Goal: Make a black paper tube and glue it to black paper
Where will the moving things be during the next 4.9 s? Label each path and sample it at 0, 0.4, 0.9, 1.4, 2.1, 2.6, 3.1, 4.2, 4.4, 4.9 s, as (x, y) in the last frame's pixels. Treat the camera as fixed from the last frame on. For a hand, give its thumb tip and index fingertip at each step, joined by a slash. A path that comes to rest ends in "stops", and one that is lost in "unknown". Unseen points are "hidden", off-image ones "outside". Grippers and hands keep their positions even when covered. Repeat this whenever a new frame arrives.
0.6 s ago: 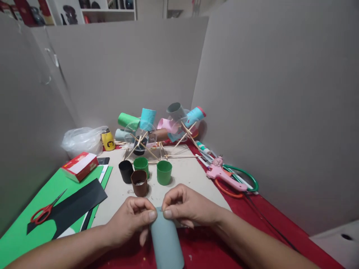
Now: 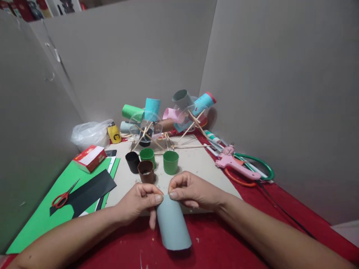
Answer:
gray paper tube: (173, 223) (176, 225) (171, 223) (171, 222) (173, 220) (176, 221) (174, 202) (169, 180) (171, 179) (167, 179)
left hand: (163, 198)/(163, 204) (166, 201)/(162, 207) (167, 199)/(162, 205) (166, 198)/(161, 204) (166, 197)/(161, 205) (164, 195)/(161, 204) (155, 182)/(151, 190) (154, 186)/(163, 197) (161, 195)/(166, 205) (177, 248)/(168, 248)
right hand: (169, 196)/(171, 199) (167, 198)/(170, 201) (167, 199)/(168, 201) (167, 198)/(170, 201) (170, 198)/(171, 202) (172, 199)/(173, 202) (174, 174)/(169, 172) (171, 185)/(175, 189) (171, 185)/(171, 186) (178, 167)/(173, 161)

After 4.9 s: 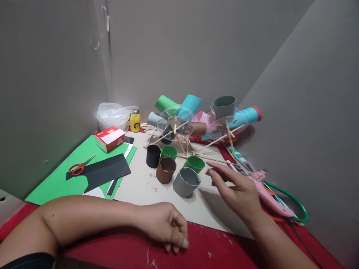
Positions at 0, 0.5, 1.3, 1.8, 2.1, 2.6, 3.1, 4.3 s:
green paper tube: (195, 164) (197, 161) (191, 156) (191, 156) (189, 156) (202, 159) (213, 166) (209, 187)
left hand: (203, 255)/(183, 248) (197, 254)/(183, 244) (193, 244)/(180, 231) (206, 237)/(176, 240) (202, 241)/(179, 242) (186, 239)/(182, 245) (195, 256)/(182, 243) (155, 162)/(172, 158)
right hand: (209, 173)/(203, 165) (203, 168)/(198, 168) (207, 166)/(204, 151) (203, 167)/(200, 151) (199, 170)/(186, 155) (203, 162)/(204, 163) (216, 163)/(211, 155) (211, 191)/(186, 176)

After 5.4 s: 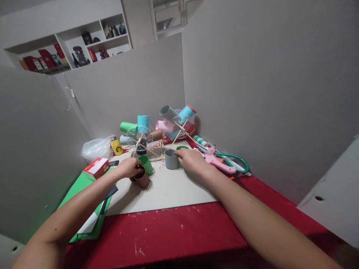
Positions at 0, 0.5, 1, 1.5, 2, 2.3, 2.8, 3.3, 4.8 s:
gray paper tube: (171, 159) (178, 154) (184, 153) stops
green paper tube: (182, 151) (190, 144) (192, 147) (194, 150) stops
green paper tube: (146, 164) (161, 156) (171, 153) stops
brown paper tube: (142, 178) (163, 172) (175, 167) stops
black paper tube: (134, 176) (150, 172) (162, 167) stops
cut black paper sheet: (110, 191) (110, 191) (110, 191) (106, 193) (103, 195) (104, 195) (103, 198) (117, 186) (155, 200)
left hand: (141, 171)/(140, 171) (159, 163)/(156, 166) (173, 160)/(170, 156) (144, 155)/(142, 160) (99, 199)/(98, 188) (99, 199)/(99, 189) (107, 198)/(104, 186) (111, 172)/(115, 172) (129, 176)/(127, 187)
right hand: (177, 159)/(175, 155) (183, 157)/(183, 151) (191, 147)/(184, 144) (189, 144)/(184, 139) (176, 155)/(172, 149) (174, 158)/(169, 154) (177, 153)/(172, 149) (175, 155)/(170, 151) (159, 185)/(155, 182)

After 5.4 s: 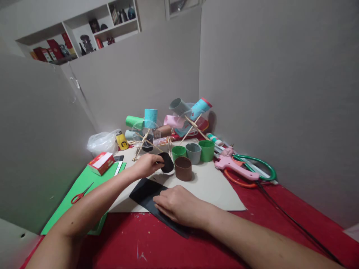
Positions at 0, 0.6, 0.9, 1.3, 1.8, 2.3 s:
black paper tube: (166, 162) (144, 179) stops
cut black paper sheet: (151, 197) (160, 202) stops
left hand: (163, 165)/(164, 167) (141, 183)/(141, 184) (142, 183)/(142, 184) (134, 179)/(136, 168) (145, 194)/(143, 162) (145, 193)/(145, 164)
right hand: (158, 205)/(163, 209) (173, 171)/(169, 176) (173, 171)/(169, 175) (172, 171)/(169, 177) (169, 175)/(167, 180) (155, 222)/(148, 205)

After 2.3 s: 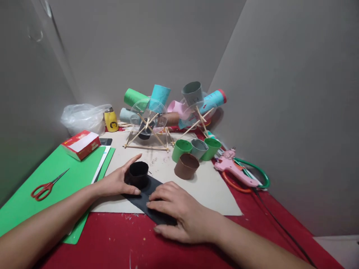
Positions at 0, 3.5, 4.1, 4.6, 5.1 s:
right hand: (156, 233)/(146, 209) (162, 212)/(157, 214) (161, 212)/(157, 215) (162, 212)/(160, 215) (162, 212)/(162, 215)

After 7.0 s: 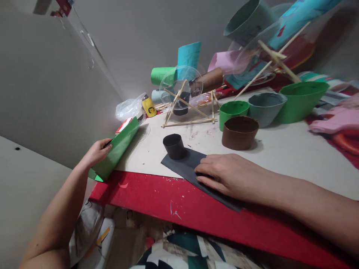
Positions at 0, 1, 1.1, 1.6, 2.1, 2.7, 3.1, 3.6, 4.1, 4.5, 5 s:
brown paper tube: (240, 132) (240, 132) (240, 132) (240, 132) (240, 132) (240, 132) (240, 132) (240, 132) (222, 132) (225, 129) (209, 130)
stack of green, white and black sheets: (118, 149) (118, 159) stops
left hand: (114, 145)/(116, 145) (148, 155)/(147, 150) (157, 154)/(153, 140) (182, 154)/(166, 122) (182, 153)/(166, 127) (181, 157)/(166, 128) (182, 161)/(167, 130) (180, 157)/(167, 130) stops
right hand: (200, 176)/(204, 181) (198, 176)/(201, 177) (196, 175)/(200, 177) (197, 161)/(198, 167) (213, 143)/(209, 149) (260, 104)/(254, 114) (254, 109)/(249, 115) (254, 110)/(247, 115) (231, 137)/(234, 143) (230, 132)/(235, 139) (215, 132)/(213, 135)

